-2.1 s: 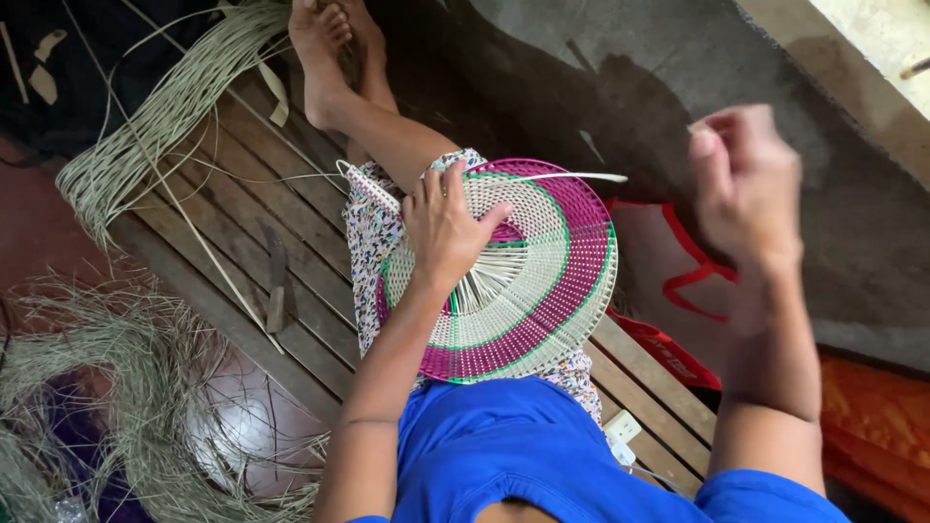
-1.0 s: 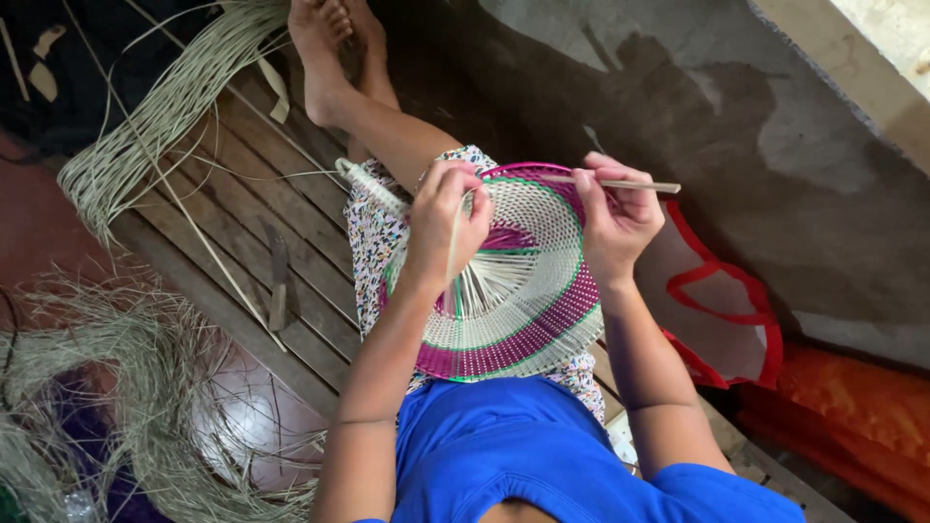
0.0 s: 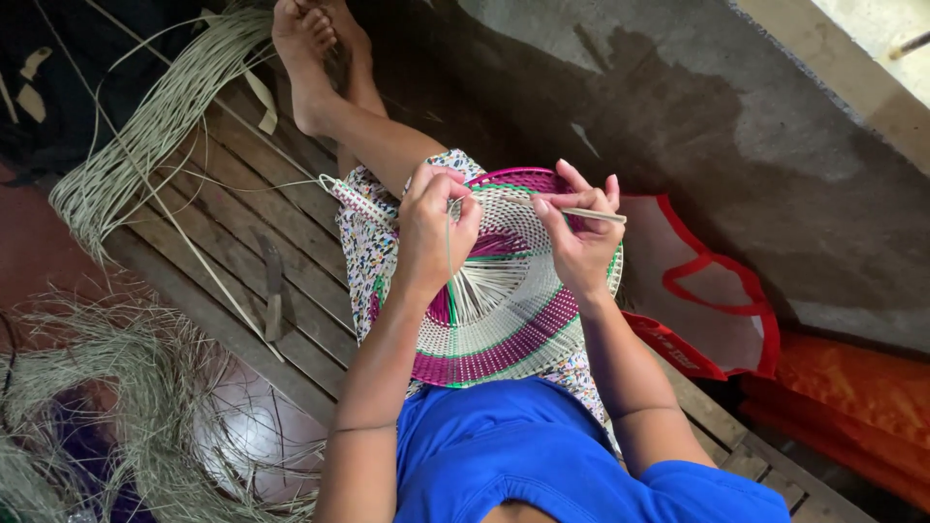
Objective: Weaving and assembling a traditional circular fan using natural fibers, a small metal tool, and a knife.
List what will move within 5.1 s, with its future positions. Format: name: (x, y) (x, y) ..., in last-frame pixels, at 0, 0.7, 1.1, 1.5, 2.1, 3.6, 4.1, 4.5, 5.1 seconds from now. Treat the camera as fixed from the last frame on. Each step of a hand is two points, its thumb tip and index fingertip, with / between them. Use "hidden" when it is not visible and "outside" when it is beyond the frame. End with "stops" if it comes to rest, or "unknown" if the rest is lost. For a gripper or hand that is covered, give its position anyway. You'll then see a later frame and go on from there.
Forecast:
small pointed weaving tool: (584, 214) (571, 197) (576, 227) (537, 217) hidden (518, 192) stops
left hand: (463, 198)/(463, 199) (467, 189)/(467, 187) (506, 208)/(505, 186) (514, 223)/(508, 215) (477, 191)/(478, 185) (515, 225)/(511, 225) (456, 198)/(451, 200) (454, 197)/(447, 201) (460, 192)/(453, 199)
right hand: (533, 200)/(550, 208) (528, 191)/(556, 193) (541, 219)/(550, 214) (533, 217)/(528, 218) (554, 192)/(541, 191) (520, 187)/(519, 185) stops

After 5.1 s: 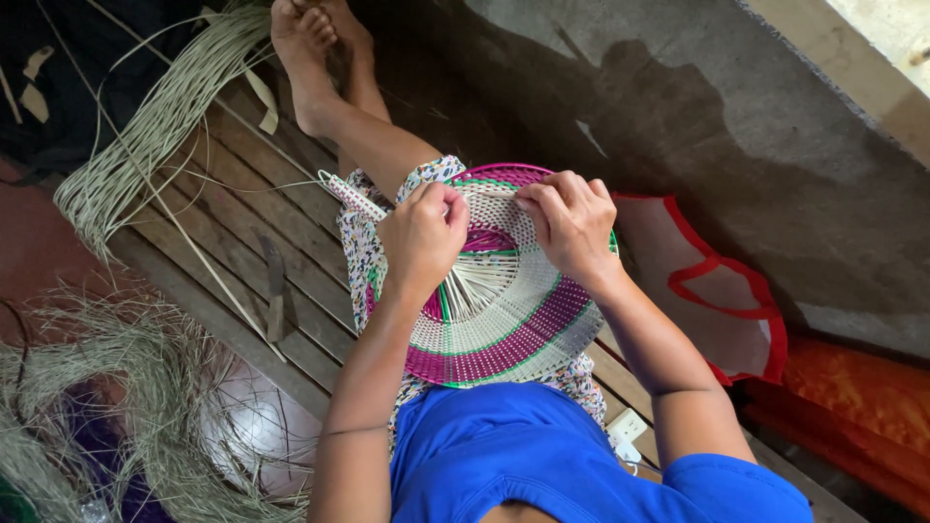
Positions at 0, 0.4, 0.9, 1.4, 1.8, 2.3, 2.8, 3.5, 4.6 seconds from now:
small pointed weaving tool: (516, 199) (520, 199) (535, 195) (537, 195) (557, 175) stops
right hand: (517, 200)/(522, 193) (522, 198)/(527, 193) (542, 197)/(545, 191) (546, 197)/(545, 193) (559, 182)/(568, 180) stops

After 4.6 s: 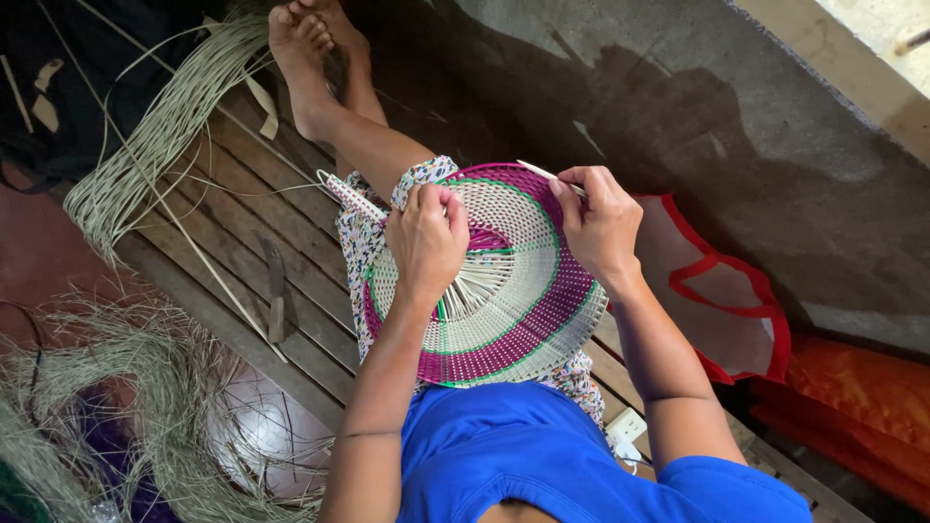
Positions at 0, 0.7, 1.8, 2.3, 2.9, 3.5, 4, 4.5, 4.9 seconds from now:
small pointed weaving tool: (551, 176) (549, 176) (547, 177) (549, 177) (550, 179) (549, 179) (551, 179) (538, 188) (526, 202)
left hand: (456, 201)/(448, 206) (467, 200)/(460, 201) (457, 199)/(450, 205) (462, 199)/(454, 203) (465, 200)/(459, 203) (465, 195)/(456, 197) (473, 200)/(460, 202) (474, 267)/(417, 156) (476, 211)/(450, 173)
right hand: (552, 180)/(561, 182) (551, 181)/(562, 181) (549, 181)/(560, 182) (550, 182)/(561, 183) (551, 184)/(562, 184) (550, 184)/(561, 184) (551, 186)/(561, 185) (546, 192)/(553, 191) (530, 205)/(531, 200)

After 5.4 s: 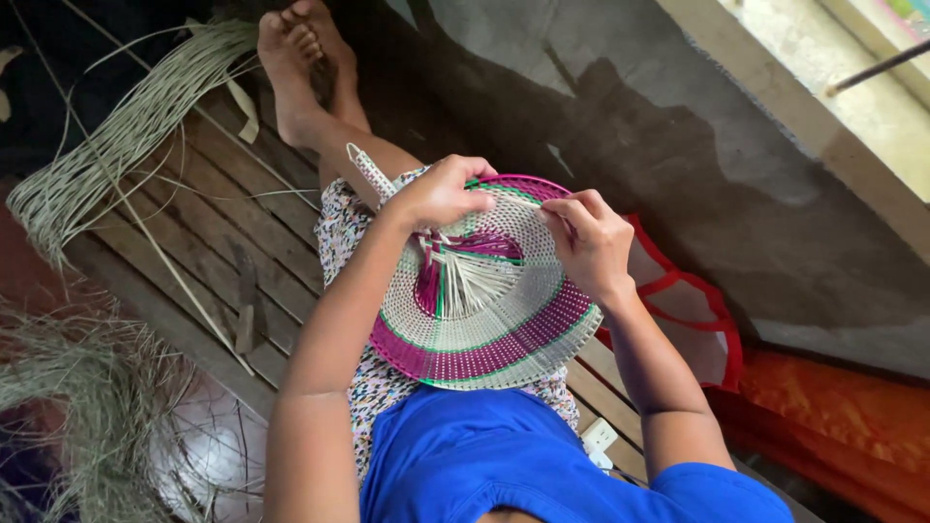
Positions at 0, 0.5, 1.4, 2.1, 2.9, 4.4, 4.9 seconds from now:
left hand: (497, 206)/(498, 188) (497, 204)/(509, 184) (496, 206)/(515, 176) (495, 208)/(515, 176) (465, 199)/(491, 163) (486, 211)/(489, 209) (513, 272)/(524, 272)
right hand: (543, 210)/(543, 207) (560, 220)/(553, 216) (550, 217)/(550, 214) (551, 216)/(553, 213) (536, 209)/(539, 206) (518, 206)/(524, 204) (515, 204)/(513, 202)

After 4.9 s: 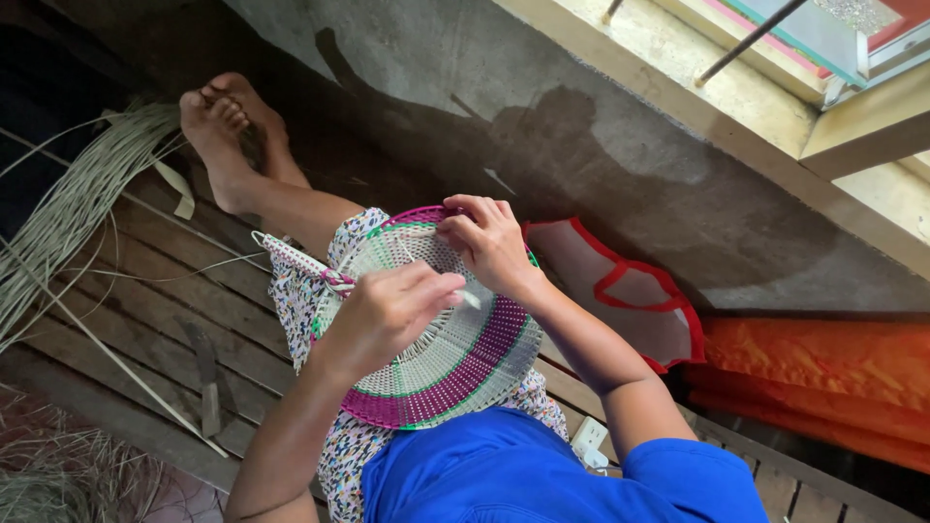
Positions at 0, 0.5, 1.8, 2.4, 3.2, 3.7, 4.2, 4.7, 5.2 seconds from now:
small pointed weaving tool: hidden hidden (427, 237) (432, 235) (442, 232) stops
left hand: (450, 294)/(460, 291) (434, 311)/(436, 307) (393, 248)/(385, 253) (392, 249)/(387, 254) (395, 245)/(387, 251) (398, 242)/(391, 244) (395, 245)/(386, 246) (405, 245)/(395, 246) (392, 241)/(385, 244)
right hand: (446, 231)/(444, 229) (440, 233)/(440, 229) (439, 238)/(451, 233) (444, 237)/(454, 232) (456, 237)/(466, 232) stops

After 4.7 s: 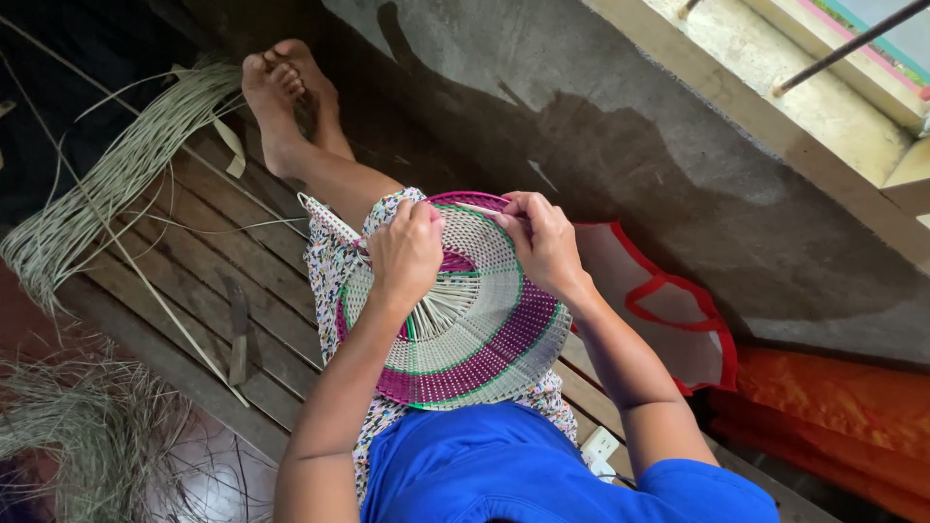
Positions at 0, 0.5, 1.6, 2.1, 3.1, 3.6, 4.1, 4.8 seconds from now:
small pointed weaving tool: (487, 212) (484, 211) (487, 213) (488, 213) (411, 283) (373, 317) (373, 321) (268, 297)
curved knife: (240, 328) (240, 328) (240, 328) (240, 328) (239, 326) (393, 347) (424, 368) (471, 262)
left hand: (443, 225)/(432, 224) (430, 219)/(423, 221) (438, 221)/(431, 228) (436, 223)/(429, 229) (258, 354)/(237, 346) (399, 355)/(395, 325) (394, 328)/(400, 320) (268, 304)/(269, 306)
right hand: (496, 217)/(507, 215) (499, 216)/(510, 216) (500, 219)/(510, 219) (500, 219)/(510, 219) (484, 243)/(482, 238) (401, 318)/(379, 299) (407, 341)/(417, 354) (466, 276)/(452, 276)

